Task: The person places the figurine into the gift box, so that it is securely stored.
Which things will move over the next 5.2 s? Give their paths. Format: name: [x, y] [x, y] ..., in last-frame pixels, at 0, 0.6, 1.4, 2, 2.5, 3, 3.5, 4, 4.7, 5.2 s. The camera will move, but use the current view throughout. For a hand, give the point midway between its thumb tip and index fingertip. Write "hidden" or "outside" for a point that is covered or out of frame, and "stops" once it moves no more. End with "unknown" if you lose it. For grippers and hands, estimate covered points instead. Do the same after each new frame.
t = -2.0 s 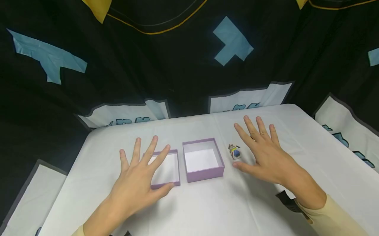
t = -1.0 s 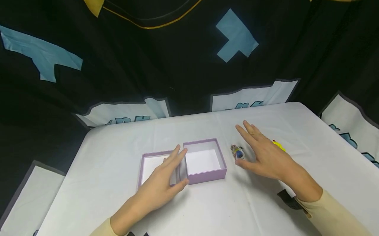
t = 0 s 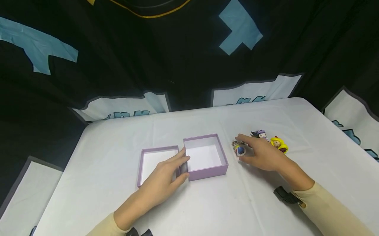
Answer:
small figurine in blue and yellow outfit: [239, 149] [240, 150] [239, 146] [228, 140] [211, 148] [200, 156] [194, 159] [193, 164] stops
right hand: [233, 148] [234, 151] [233, 147] [223, 142] [205, 149] [194, 157] [189, 162] [189, 165] [189, 166] [190, 160]

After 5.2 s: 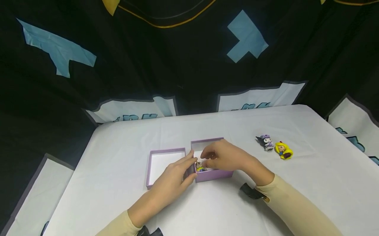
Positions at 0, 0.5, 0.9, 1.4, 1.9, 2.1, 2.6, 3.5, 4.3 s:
purple and black Kuromi figurine: [266, 142] [266, 142] [266, 142] [266, 142] [266, 142] [266, 142] [266, 142] [262, 144] [249, 143]
right hand: [198, 161] [209, 153] [220, 147] [236, 142] [253, 137] [257, 137] [260, 141] [257, 145] [244, 144]

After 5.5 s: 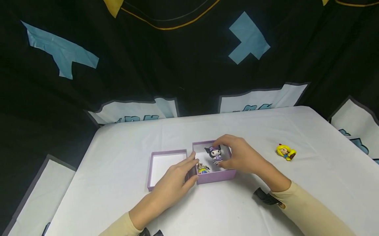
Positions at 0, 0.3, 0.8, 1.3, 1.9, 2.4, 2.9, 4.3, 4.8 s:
right hand: [210, 155] [207, 156] [205, 158] [204, 158] [204, 160] [205, 162] [208, 154] [278, 150] [276, 151]

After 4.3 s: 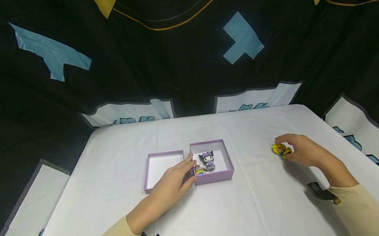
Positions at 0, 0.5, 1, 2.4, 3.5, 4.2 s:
yellow-haired doll figurine: [281, 151] [281, 150] [274, 151] [228, 153] [220, 163] [222, 164]
right hand: [274, 149] [272, 150] [266, 152] [223, 153] [214, 163] [213, 158]

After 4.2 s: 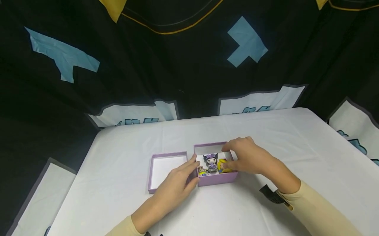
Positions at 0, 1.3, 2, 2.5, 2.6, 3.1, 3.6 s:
purple gift box lid: [168, 172] [167, 172] [183, 142] [209, 130] [214, 131] [219, 144] [217, 156]
left hand: [195, 169] [150, 168] [161, 142] [181, 131] [187, 133] [196, 156] [195, 172]
right hand: [217, 159] [173, 172] [198, 140] [229, 124] [232, 125] [233, 149] [230, 164]

